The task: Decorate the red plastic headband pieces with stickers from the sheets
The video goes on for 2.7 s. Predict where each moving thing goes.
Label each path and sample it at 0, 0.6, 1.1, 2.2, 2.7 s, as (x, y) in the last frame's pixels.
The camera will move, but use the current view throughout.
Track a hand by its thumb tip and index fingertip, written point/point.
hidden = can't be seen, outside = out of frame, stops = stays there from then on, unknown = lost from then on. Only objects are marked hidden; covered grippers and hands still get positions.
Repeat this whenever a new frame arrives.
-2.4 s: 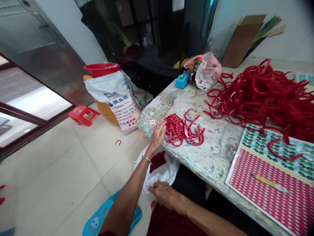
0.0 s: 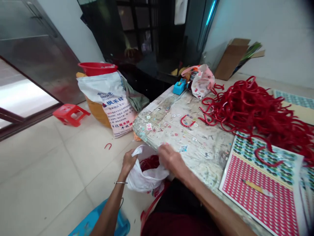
white plastic bag: (146, 174) (146, 175) (147, 177) (145, 181) (151, 170)
red plastic headband piece: (185, 124) (149, 162) hidden hidden hidden
left hand: (136, 155)/(139, 152) (137, 155)/(139, 152) (134, 164)/(135, 162) (126, 167)/(124, 155) (124, 128)/(122, 125)
right hand: (162, 154)/(158, 150) (151, 170)/(149, 169) unknown

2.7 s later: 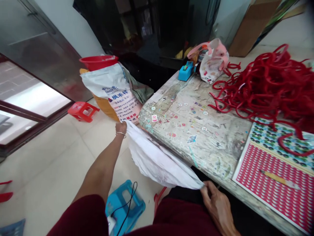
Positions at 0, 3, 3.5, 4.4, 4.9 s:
white plastic bag: (159, 161) (164, 178) (175, 157) stops
yellow craft knife: (279, 179) (279, 179) (272, 173) outside outside
red plastic headband piece: (287, 147) (287, 147) (287, 147) (299, 155) (297, 164)
left hand: (130, 120)/(128, 118) (157, 136)/(159, 138) (220, 144)/(217, 144) outside (285, 148)/(294, 151)
right hand: (204, 187)/(203, 189) (183, 180)/(178, 168) (282, 178)/(272, 174) outside outside

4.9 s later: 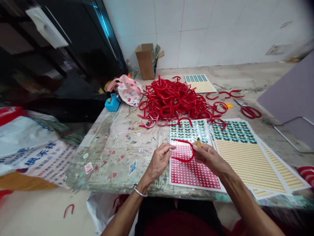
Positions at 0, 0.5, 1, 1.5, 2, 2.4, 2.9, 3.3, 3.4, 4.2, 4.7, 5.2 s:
yellow craft knife: (199, 144) (197, 142) (186, 149) (181, 161) hidden hidden hidden hidden hidden hidden (187, 135) (188, 133)
red plastic headband piece: (190, 151) (191, 153) (166, 140) (168, 146) (168, 135) (168, 134) (169, 135) stops
left hand: (172, 151)/(178, 149) (178, 162)/(183, 164) (166, 151)/(168, 153) (167, 157)/(168, 160) (171, 142)/(171, 145) (171, 143)/(172, 145) (171, 143)/(172, 145) (172, 143)/(172, 144) (172, 143)/(172, 144) (171, 143)/(173, 145) (172, 143)/(173, 144) (173, 141)/(174, 144)
right hand: (195, 146)/(197, 154) (192, 145)/(199, 151) (187, 150)/(188, 153) (182, 160)/(182, 159) (178, 143)/(178, 143) (178, 143)/(178, 144) (176, 145)/(177, 145) (177, 143)/(178, 144) (177, 143)/(178, 144) (177, 144)/(177, 144) (184, 135)/(186, 136) (213, 107)/(215, 109)

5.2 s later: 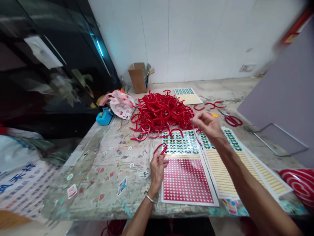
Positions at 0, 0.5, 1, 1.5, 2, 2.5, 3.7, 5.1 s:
yellow craft knife: (177, 144) (176, 141) (184, 144) (182, 155) (181, 165) stops
red plastic headband piece: (162, 147) (162, 136) (159, 135) (165, 140) (169, 144) (172, 149) (174, 151) (175, 153)
red patterned sticker strip: hidden (166, 146) (168, 147) (170, 153) (179, 143) (179, 144) (180, 145) (191, 146)
left hand: (164, 154)/(165, 157) (161, 144)/(165, 147) (159, 145)/(162, 147) (164, 151)/(166, 152) (168, 156)/(170, 156) (173, 159)/(174, 158) (173, 159)/(177, 161) (175, 159)/(178, 163)
right hand: (194, 121)/(196, 122) (172, 144)/(175, 143) (175, 151)/(182, 147) (179, 150)/(178, 150) (181, 148)/(180, 149) (178, 148)/(178, 150) (177, 149)/(178, 151) (181, 151)/(178, 148)

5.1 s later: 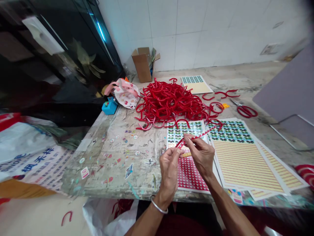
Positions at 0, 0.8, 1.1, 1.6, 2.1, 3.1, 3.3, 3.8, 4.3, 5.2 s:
red plastic headband piece: (181, 142) (181, 144) (180, 145) (184, 150) (183, 153) (182, 153) (182, 154) (180, 151) (180, 152) (183, 154)
red patterned sticker strip: (199, 136) (200, 134) (200, 134) (203, 137) (193, 137) (192, 138) (192, 139) (196, 137) stops
left hand: (181, 148)/(184, 152) (179, 150)/(181, 153) (179, 153)/(181, 155) (187, 157)/(191, 159) (187, 162)/(188, 172) (186, 171)/(190, 174) (185, 172)/(189, 174) (183, 167)/(185, 172) (183, 166)/(185, 171) (183, 170)/(186, 175)
right hand: (188, 141)/(185, 138) (187, 139)/(183, 138) (188, 141)/(184, 139) (188, 147)/(185, 152) (186, 149)/(183, 150) (188, 150)/(185, 148) (187, 151)/(184, 149) (190, 149)/(188, 152) (190, 151)/(189, 153) (189, 150)/(187, 150)

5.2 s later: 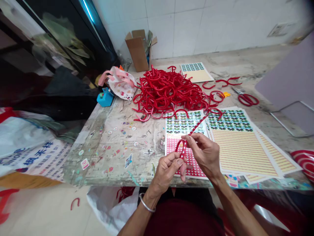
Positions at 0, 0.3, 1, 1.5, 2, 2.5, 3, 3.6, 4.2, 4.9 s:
red plastic headband piece: (181, 144) (182, 147) (185, 150) (186, 154) (186, 155) (181, 144) (182, 143) (182, 149) (175, 148) (145, 144)
red patterned sticker strip: (195, 128) (191, 131) (192, 140) (187, 150) (186, 155) (185, 150) (184, 145) (185, 155) (179, 155) hidden
left hand: (181, 159)/(184, 163) (186, 161)/(190, 162) (187, 161)/(188, 170) (188, 164)/(191, 166) (188, 166)/(192, 172) (185, 157)/(192, 161) (186, 162)/(191, 162) (185, 168)/(188, 175) (180, 162)/(183, 170) (150, 156)/(154, 150)
right hand: (187, 139)/(186, 139) (185, 145)/(183, 144) (186, 144)/(183, 139) (184, 146)/(180, 143) (186, 146)/(182, 142) (184, 150)/(178, 145) (183, 154)/(182, 136) (184, 146)/(184, 153) (176, 148)/(177, 148) (173, 123)/(174, 127)

